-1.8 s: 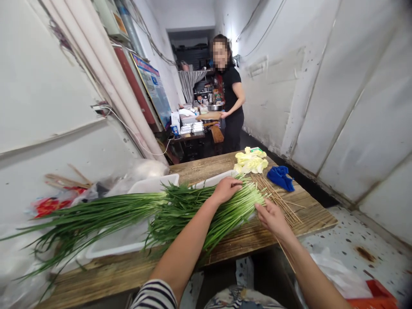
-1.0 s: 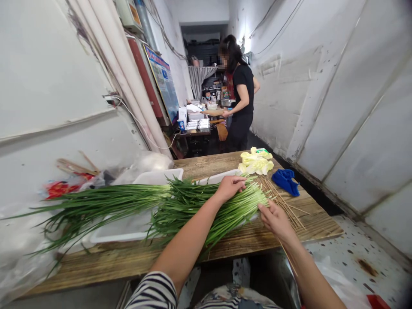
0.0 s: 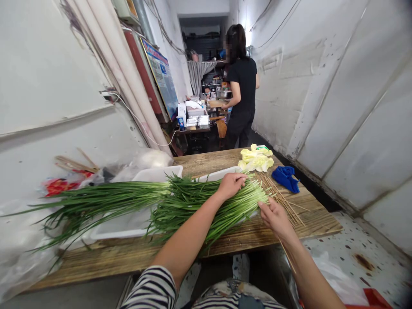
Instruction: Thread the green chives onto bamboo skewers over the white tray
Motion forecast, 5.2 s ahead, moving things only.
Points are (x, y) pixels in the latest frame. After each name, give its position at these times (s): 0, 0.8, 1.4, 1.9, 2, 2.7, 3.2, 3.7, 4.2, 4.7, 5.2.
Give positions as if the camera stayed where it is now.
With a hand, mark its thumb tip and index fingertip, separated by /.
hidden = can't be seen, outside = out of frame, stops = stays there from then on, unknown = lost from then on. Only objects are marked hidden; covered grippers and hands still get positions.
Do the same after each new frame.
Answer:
left hand: (244, 179)/(248, 177) (244, 180)/(249, 177) (244, 180)/(249, 177) (246, 183)/(252, 181) (246, 185)/(253, 185) (243, 179)/(244, 180) (246, 179)/(247, 178) (245, 178)/(247, 183) (247, 178)/(247, 185) (247, 179)/(247, 186) (240, 176)/(242, 181)

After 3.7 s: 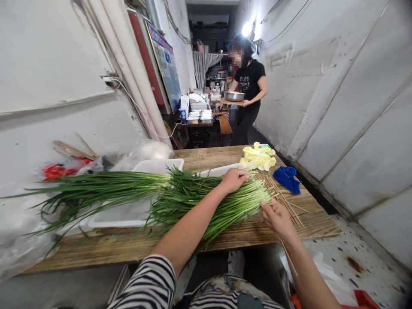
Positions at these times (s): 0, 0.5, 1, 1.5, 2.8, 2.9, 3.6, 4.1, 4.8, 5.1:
left hand: (248, 176)/(250, 181) (250, 176)/(249, 183) (250, 177)/(250, 184) (243, 174)/(244, 178) (242, 173)/(244, 174) (241, 174)/(247, 172) (249, 176)/(251, 177) (249, 177)/(250, 182) (248, 177)/(250, 180) (248, 177)/(251, 177)

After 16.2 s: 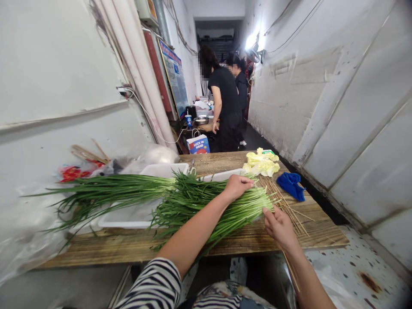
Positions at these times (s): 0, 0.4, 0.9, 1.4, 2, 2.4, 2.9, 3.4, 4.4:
left hand: (254, 185)/(254, 183) (253, 187)/(254, 184) (243, 182)/(246, 181) (243, 180)/(244, 183) (253, 184)/(255, 186) (252, 184)/(255, 186) (252, 184)/(254, 185) (252, 184)/(255, 184) (253, 188)/(255, 187)

